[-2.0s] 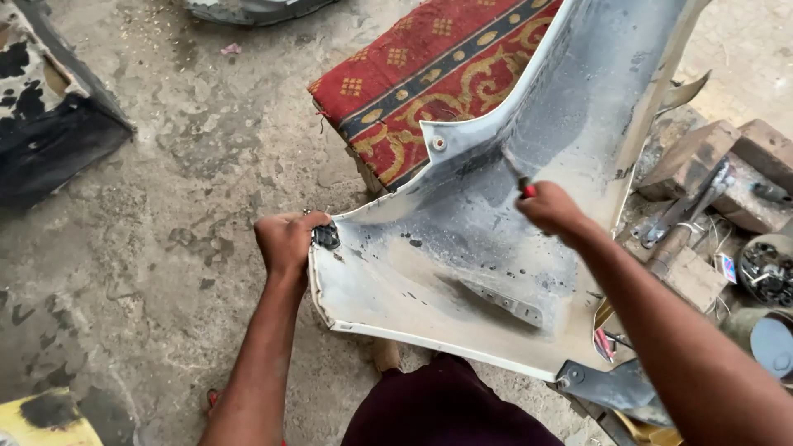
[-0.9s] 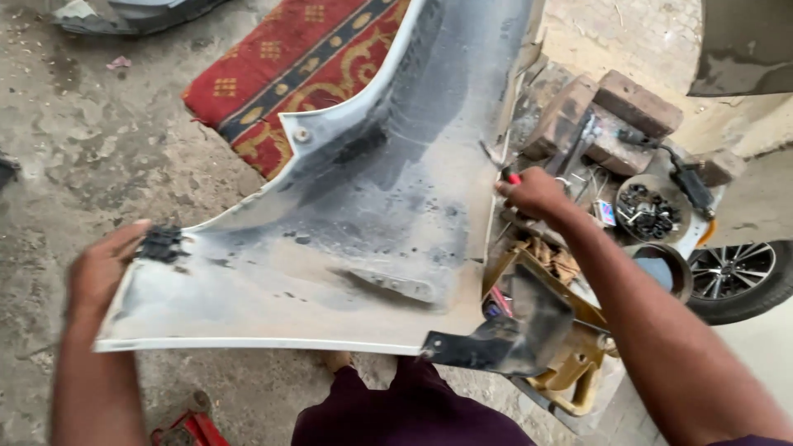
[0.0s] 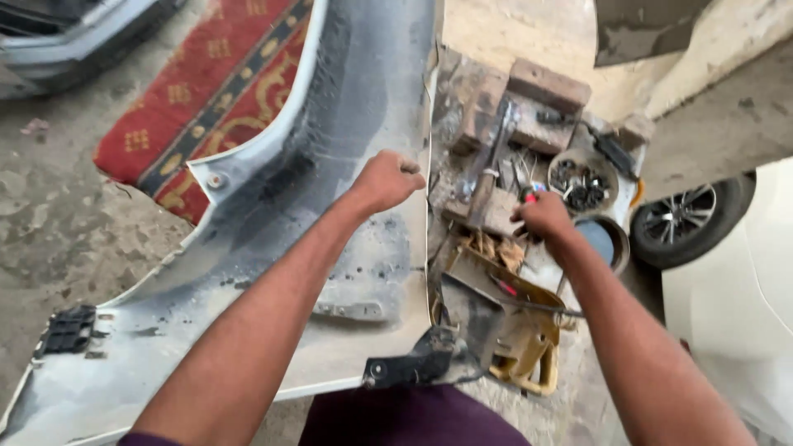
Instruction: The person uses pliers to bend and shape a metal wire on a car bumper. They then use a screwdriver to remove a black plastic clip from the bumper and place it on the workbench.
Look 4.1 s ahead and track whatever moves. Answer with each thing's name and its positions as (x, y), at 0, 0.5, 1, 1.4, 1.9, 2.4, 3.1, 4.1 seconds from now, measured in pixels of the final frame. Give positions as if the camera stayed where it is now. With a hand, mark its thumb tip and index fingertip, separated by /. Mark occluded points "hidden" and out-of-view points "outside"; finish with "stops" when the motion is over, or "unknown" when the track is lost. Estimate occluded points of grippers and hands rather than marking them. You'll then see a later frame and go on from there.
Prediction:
red-handled needle-nose pliers: (527, 193) (531, 199) (527, 191) (538, 187) (533, 158) (542, 123) (541, 131) (495, 135)
thin metal wire strands: (522, 167) (522, 167) (522, 167) (522, 167) (522, 167) (490, 164) (447, 161) (431, 175)
left hand: (425, 181)/(417, 171) (428, 198)/(415, 192) (431, 200)/(421, 196) (442, 189)/(434, 185) (481, 143)/(466, 132) (520, 109)/(508, 96) (470, 148)/(472, 147) (461, 153)/(459, 149)
right hand: (518, 209)/(522, 203) (533, 188)/(528, 193) (532, 179)/(528, 186) (542, 178)/(536, 186) (540, 150)/(539, 165) (551, 116)/(547, 134) (520, 135)/(523, 140) (471, 141)/(479, 143)

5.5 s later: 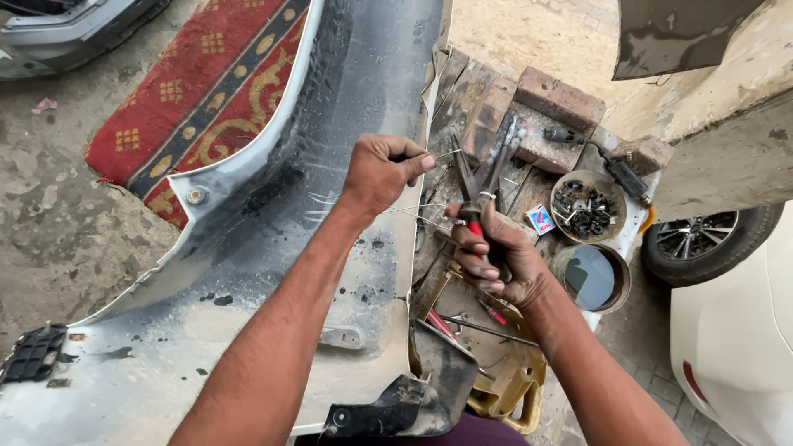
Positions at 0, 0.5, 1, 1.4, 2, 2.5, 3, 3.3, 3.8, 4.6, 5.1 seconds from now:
red-handled needle-nose pliers: (472, 213) (472, 207) (475, 211) (472, 210) (461, 208) (447, 216) (462, 209) (453, 225) (459, 209) (448, 219) (460, 216)
thin metal wire strands: (390, 180) (372, 200) (370, 198) (378, 200) (406, 200) (394, 217) (410, 188) (396, 180) (366, 207) stops
left hand: (435, 159)/(434, 164) (431, 172)/(435, 175) (430, 174)/(436, 178) (435, 186)/(440, 188) (444, 196)/(448, 179) (424, 200)/(446, 171) (416, 190)/(423, 176) (419, 182)/(427, 172) (421, 168)/(422, 169) (423, 164)/(424, 173) (432, 162)/(429, 169)
right hand: (490, 201)/(453, 215) (452, 218)/(469, 188) (444, 223)/(454, 203) (445, 224)/(450, 202) (433, 221)/(448, 232) (422, 231)/(427, 221) (439, 213)/(452, 218) (469, 207)/(428, 232) (451, 206)/(426, 202) (472, 190)/(428, 232) (478, 195)/(442, 234)

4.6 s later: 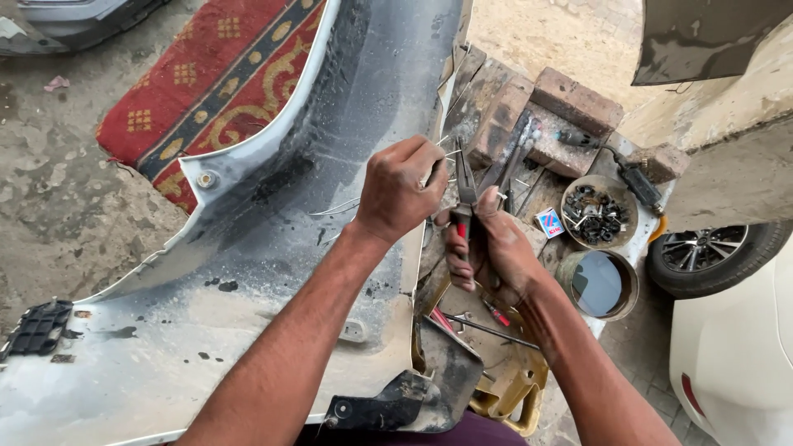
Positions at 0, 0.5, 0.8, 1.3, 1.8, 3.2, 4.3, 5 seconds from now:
red-handled needle-nose pliers: (463, 212) (476, 209) (476, 191) (471, 191) (464, 197) (544, 160) (501, 188) (491, 208)
thin metal wire strands: (378, 195) (383, 192) (372, 192) (371, 201) (371, 206) (413, 196) (452, 173) (455, 173)
left hand: (441, 155)/(441, 163) (450, 152)/(447, 160) (433, 151)/(434, 162) (432, 160)/(432, 171) (433, 165)/(433, 173) (431, 182)/(447, 174) (454, 173)/(456, 168) (449, 170)/(455, 164)
right hand: (490, 183)/(442, 224) (496, 188)/(456, 227) (454, 202)/(470, 182) (452, 204)/(470, 179) (441, 210)/(458, 198) (528, 182)/(534, 181) (485, 193)/(486, 197) (478, 214)/(479, 205)

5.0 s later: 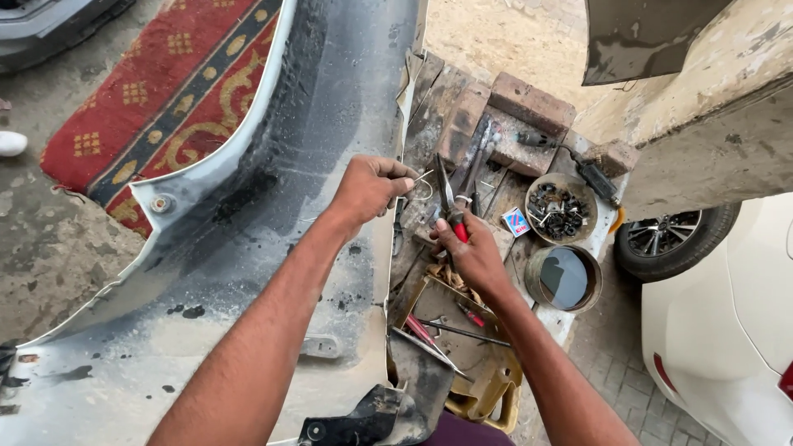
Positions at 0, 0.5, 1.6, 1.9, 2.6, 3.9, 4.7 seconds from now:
red-handled needle-nose pliers: (454, 217) (449, 220) (441, 219) (439, 217) (435, 216) (426, 215) (417, 223)
thin metal wire strands: (415, 185) (396, 188) (361, 181) (362, 187) (357, 193) (362, 169) (361, 207)
left hand: (409, 183)/(414, 176) (407, 187)/(411, 180) (404, 180)/(405, 178) (406, 186)/(408, 183) (402, 184)/(405, 181) (405, 193)/(408, 192) (394, 214)/(415, 190)
right hand: (441, 224)/(443, 214) (432, 230)/(438, 212) (419, 225)/(423, 222) (417, 229)/(436, 195) (412, 223)/(422, 207) (407, 221)/(414, 204) (394, 239)/(411, 253)

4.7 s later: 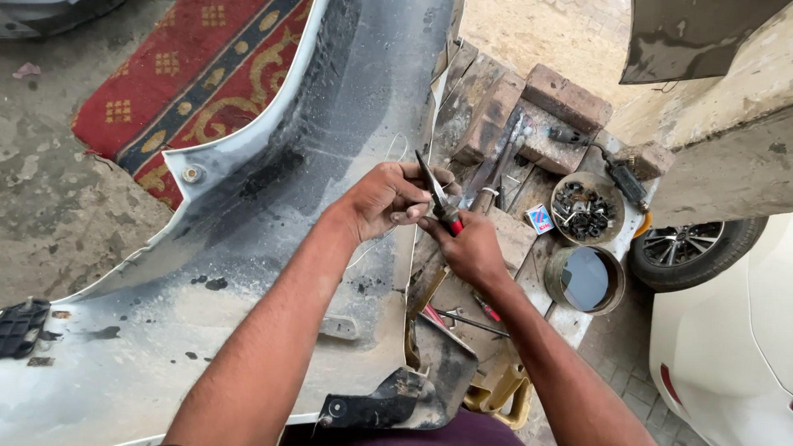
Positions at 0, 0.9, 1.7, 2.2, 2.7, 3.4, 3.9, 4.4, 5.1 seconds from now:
red-handled needle-nose pliers: (447, 213) (457, 203) (459, 194) (458, 196) (443, 208) (462, 197) (456, 193) stops
thin metal wire strands: (396, 192) (401, 180) (402, 134) (416, 139) (426, 138) (423, 140) (429, 149) (428, 157) (428, 175)
left hand: (430, 201)/(452, 178) (404, 173)/(418, 167) (416, 153)/(416, 154) (412, 154)/(414, 161) (412, 151)/(413, 161) (414, 149)/(415, 160) (418, 160)/(420, 167) (422, 162)/(421, 164) (431, 167)/(430, 170)
right hand: (423, 227)/(439, 243) (445, 193)/(429, 220) (436, 203)/(437, 209) (438, 205)/(450, 191) (474, 178)/(422, 226) (436, 204)/(445, 200) (434, 209)/(455, 181) (440, 204)/(449, 193) (432, 209)/(438, 198)

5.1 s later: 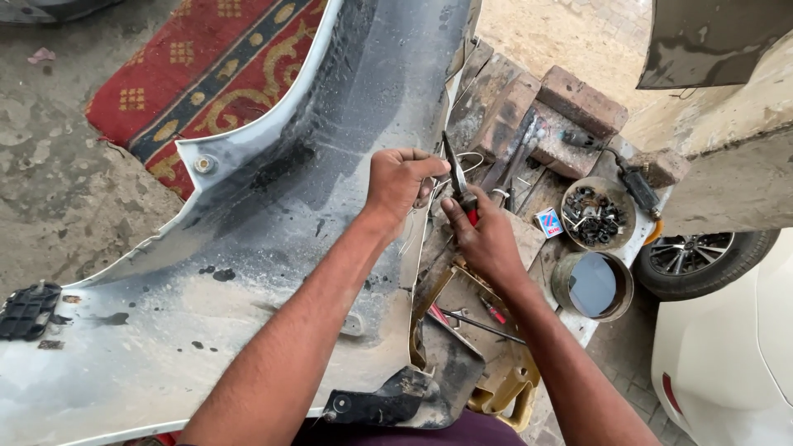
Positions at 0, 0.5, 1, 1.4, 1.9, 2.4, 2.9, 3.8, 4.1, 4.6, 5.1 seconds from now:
red-handled needle-nose pliers: (465, 197) (462, 200) (464, 199) (467, 202) (470, 204) (463, 207) (462, 210) (462, 211) (491, 194) (564, 154) (570, 152)
thin metal wire strands: (440, 173) (442, 170) (442, 167) (440, 160) (442, 177) (440, 183) (439, 187) (439, 184) (438, 174) (448, 145) (479, 140)
left hand: (444, 165)/(442, 168) (447, 163)/(446, 164) (450, 164)/(448, 162) (456, 168)/(453, 166) (450, 170)/(447, 169) (439, 178)/(438, 173) (437, 180)/(437, 180) (439, 184)/(439, 179) (436, 177)/(436, 174) (433, 158)/(445, 150) (459, 151)/(466, 139)
right hand: (442, 207)/(448, 197) (441, 204)/(443, 197) (445, 202)/(448, 192) (438, 205)/(445, 207) (436, 208)/(453, 231) (442, 209)/(449, 230) (436, 217)/(450, 221) (439, 221)/(451, 215) (468, 202)/(482, 201) (562, 177)/(565, 172) (568, 179)/(570, 169)

